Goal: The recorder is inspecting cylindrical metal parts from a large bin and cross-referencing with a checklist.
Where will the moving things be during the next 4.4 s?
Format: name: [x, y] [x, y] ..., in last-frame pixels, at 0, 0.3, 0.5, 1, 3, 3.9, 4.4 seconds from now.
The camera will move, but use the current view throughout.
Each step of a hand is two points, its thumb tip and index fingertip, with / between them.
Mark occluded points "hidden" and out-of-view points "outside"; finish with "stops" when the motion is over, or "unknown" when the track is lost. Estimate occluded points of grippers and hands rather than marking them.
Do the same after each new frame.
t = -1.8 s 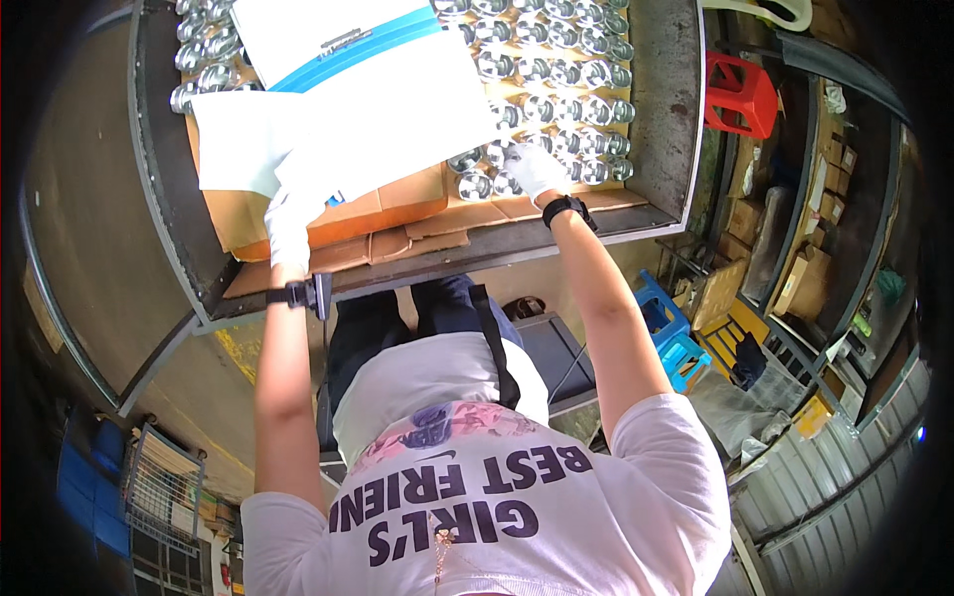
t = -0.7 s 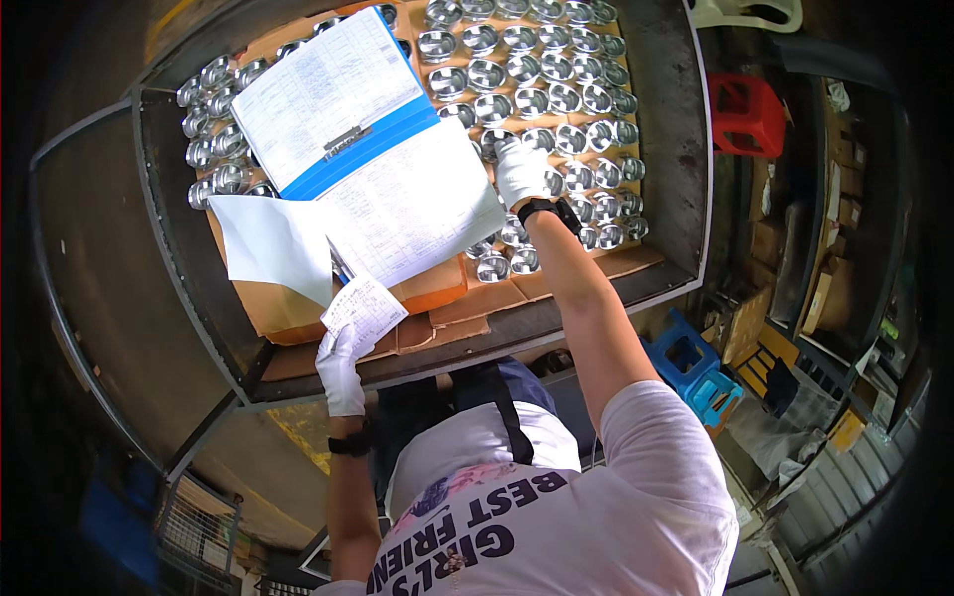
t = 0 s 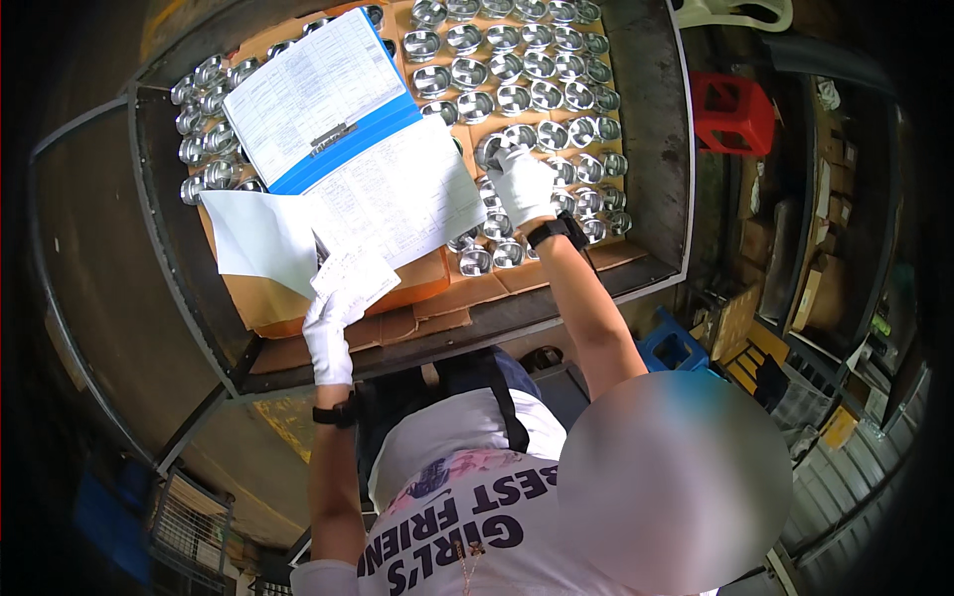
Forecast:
small printed paper slip: [356, 279] [345, 210] [356, 197] [344, 238] [311, 254] [308, 273] [295, 275]
shiny metal piston: [493, 152] [425, 233] [386, 274] [362, 295] [361, 301] [348, 315] [332, 306]
left hand: [335, 293]/[332, 279] [353, 242]/[356, 226] [349, 240]/[365, 229] [398, 293]/[380, 245] [359, 283]/[351, 264] [347, 299]/[336, 282] [351, 295]/[339, 288]
right hand: [492, 172]/[500, 165] [434, 249]/[445, 235] [392, 303]/[402, 284] [406, 318]/[383, 297] [389, 254]/[377, 252] [367, 289]/[354, 278] [362, 302]/[350, 285]

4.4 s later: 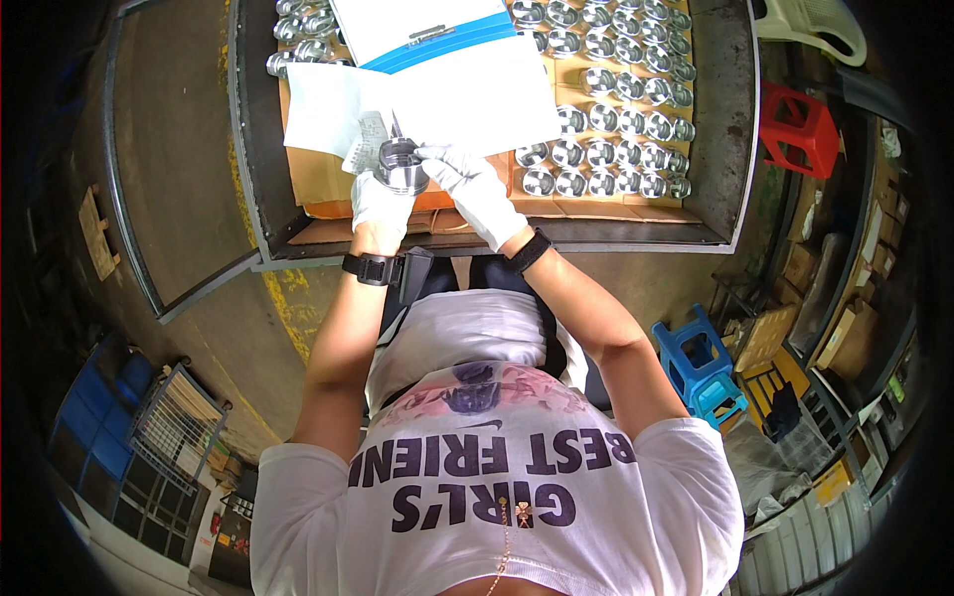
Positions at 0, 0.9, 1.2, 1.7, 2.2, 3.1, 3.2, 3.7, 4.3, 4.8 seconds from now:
small printed paper slip: [367, 142] [355, 147] [355, 147] [365, 136] [396, 150] stops
shiny metal piston: [400, 165] [386, 169] [388, 169] [396, 166] [422, 189] [418, 196] [419, 196] [421, 196] [424, 201] [413, 199]
left hand: [417, 170]/[406, 165] [407, 173]/[392, 158] [408, 175]/[393, 164] [397, 172]/[390, 161] [418, 187]/[407, 172] [406, 182]/[412, 178] [403, 179]/[411, 176] [392, 175]/[407, 171] [418, 192]/[415, 177] [415, 199]/[416, 180]
right hand: [430, 167]/[422, 152] [412, 168]/[403, 163] [414, 168]/[404, 162] [426, 166]/[421, 159] [426, 192]/[430, 176] [422, 198]/[421, 188] [424, 198]/[423, 188] [425, 197]/[428, 191] [425, 200]/[433, 200] [424, 202]/[435, 189]

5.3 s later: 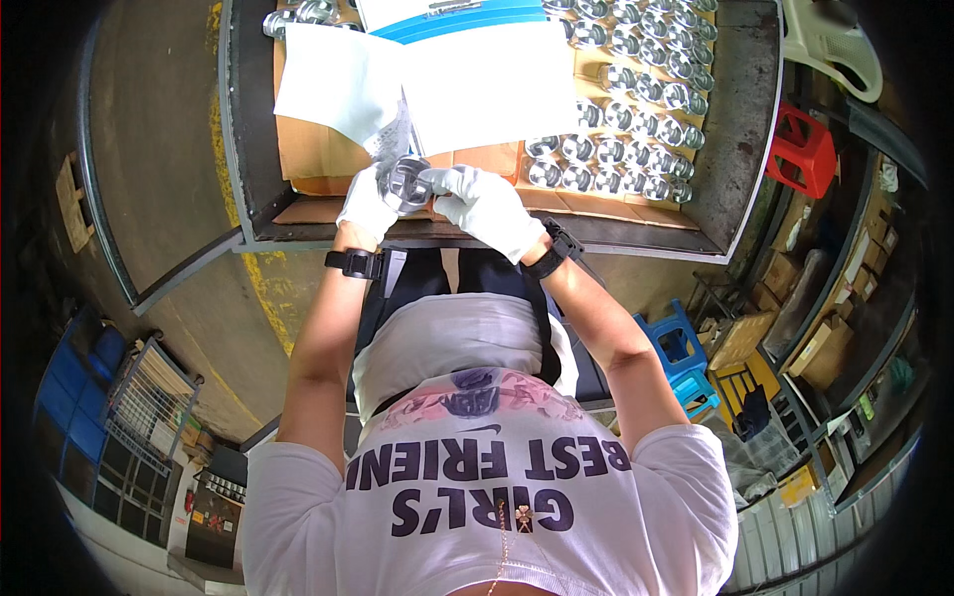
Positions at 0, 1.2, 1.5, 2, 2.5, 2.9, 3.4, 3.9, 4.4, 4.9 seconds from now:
small printed paper slip: [395, 133] [400, 134] [405, 137] [406, 133] [400, 134] [400, 130] [402, 123] [415, 115] stops
shiny metal piston: [405, 183] [406, 185] [406, 188] [414, 184] [417, 181] [427, 172] [438, 161] [467, 147] stops
left hand: [415, 186]/[416, 170] [424, 193]/[426, 173] [426, 197]/[428, 176] [429, 188]/[432, 170] [434, 190]/[431, 169] [432, 181]/[428, 166] [414, 183]/[418, 177] [434, 173]/[434, 158] stops
right hand: [437, 202]/[428, 178] [440, 189]/[430, 176] [439, 196]/[430, 182] [438, 194]/[430, 186] [443, 195]/[435, 181] [441, 191]/[435, 176] [465, 177]/[452, 172] [471, 188]/[471, 167] stops

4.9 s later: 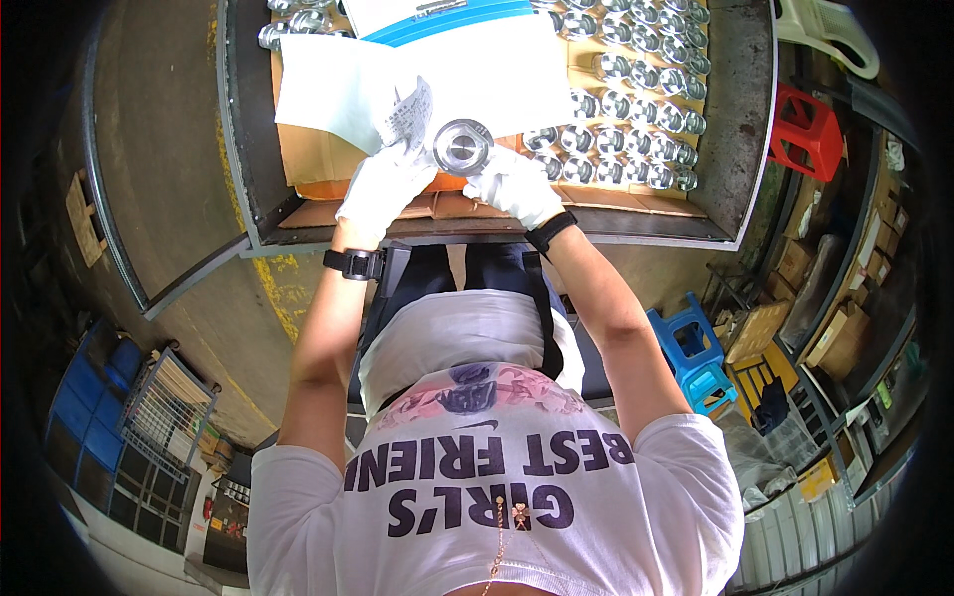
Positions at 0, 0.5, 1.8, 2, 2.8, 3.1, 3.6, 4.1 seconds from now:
small printed paper slip: [410, 116] [413, 115] [330, 111] [302, 102] [297, 106] [356, 92] [364, 102] [350, 117]
shiny metal piston: [462, 148] [463, 149] [347, 164] [339, 168] [349, 171] [374, 131] [391, 139] [384, 162]
left hand: [425, 172]/[430, 156] [426, 172]/[432, 157] [371, 144]/[373, 126] [330, 132]/[345, 112] [383, 131]/[377, 106] [401, 146]/[394, 126] [368, 124]/[373, 109] [368, 141]/[373, 131]
right hand: [469, 179]/[466, 162] [471, 183]/[470, 162] [457, 183]/[439, 154] [461, 179]/[444, 152] [462, 181]/[447, 159] [471, 175]/[461, 150] [420, 182]/[414, 161] [416, 176]/[404, 180]

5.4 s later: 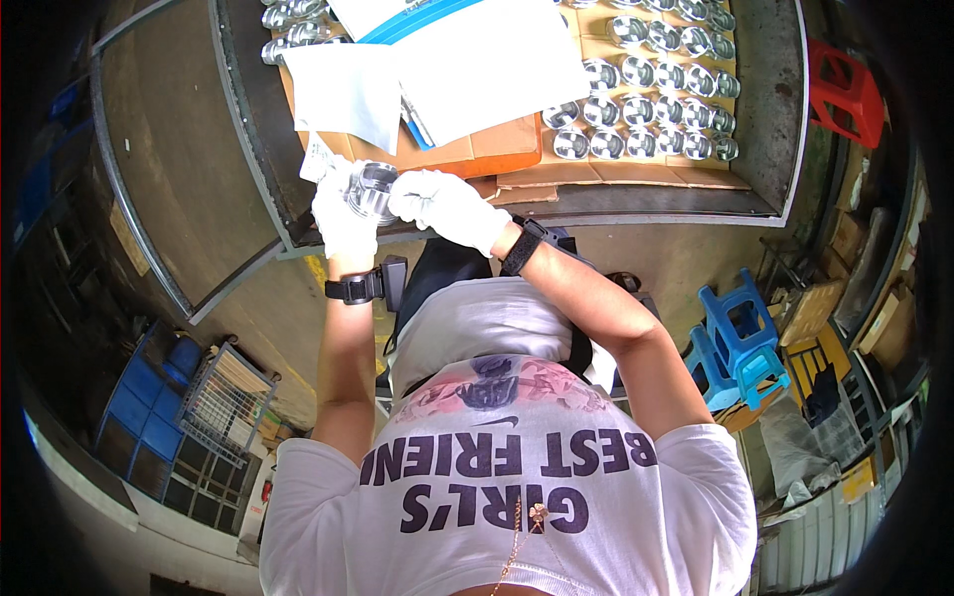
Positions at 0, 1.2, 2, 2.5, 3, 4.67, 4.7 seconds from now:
small printed paper slip: [319, 159] [323, 155] [324, 153] [326, 153] [334, 148] [352, 150] [352, 151]
shiny metal piston: [371, 189] [377, 186] [378, 184] [379, 183] [385, 178] stops
left hand: [339, 168]/[343, 159] [343, 163]/[350, 152] [341, 164]/[348, 154] [342, 162]/[351, 152] [351, 153]/[362, 145] [355, 170]/[378, 156] [353, 170]/[378, 157]

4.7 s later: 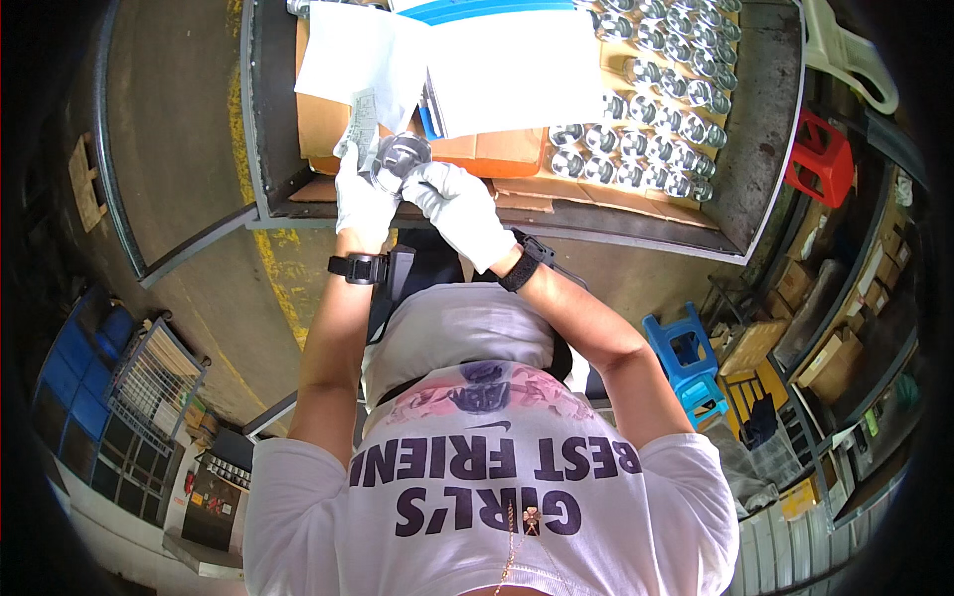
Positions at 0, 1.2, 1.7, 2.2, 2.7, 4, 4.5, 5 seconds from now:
small printed paper slip: [362, 122] [357, 127] [373, 128] [385, 120] [388, 105] [398, 97] stops
shiny metal piston: [400, 159] [411, 153] [415, 152] [411, 154] [417, 155] [424, 156] [420, 153] [422, 149]
left hand: [359, 143]/[385, 135] [367, 142]/[392, 132] [375, 133]/[392, 118] [380, 130]/[413, 121] [413, 141]/[422, 122] [431, 151]/[431, 124] [415, 136]/[422, 119] [440, 160]/[430, 123]
right hand: [411, 194]/[414, 184] [419, 184]/[421, 175] [420, 183]/[423, 174] [413, 194]/[407, 177] [440, 180]/[436, 161] [456, 161]/[459, 139] [448, 174]/[448, 151] [449, 189]/[444, 167]

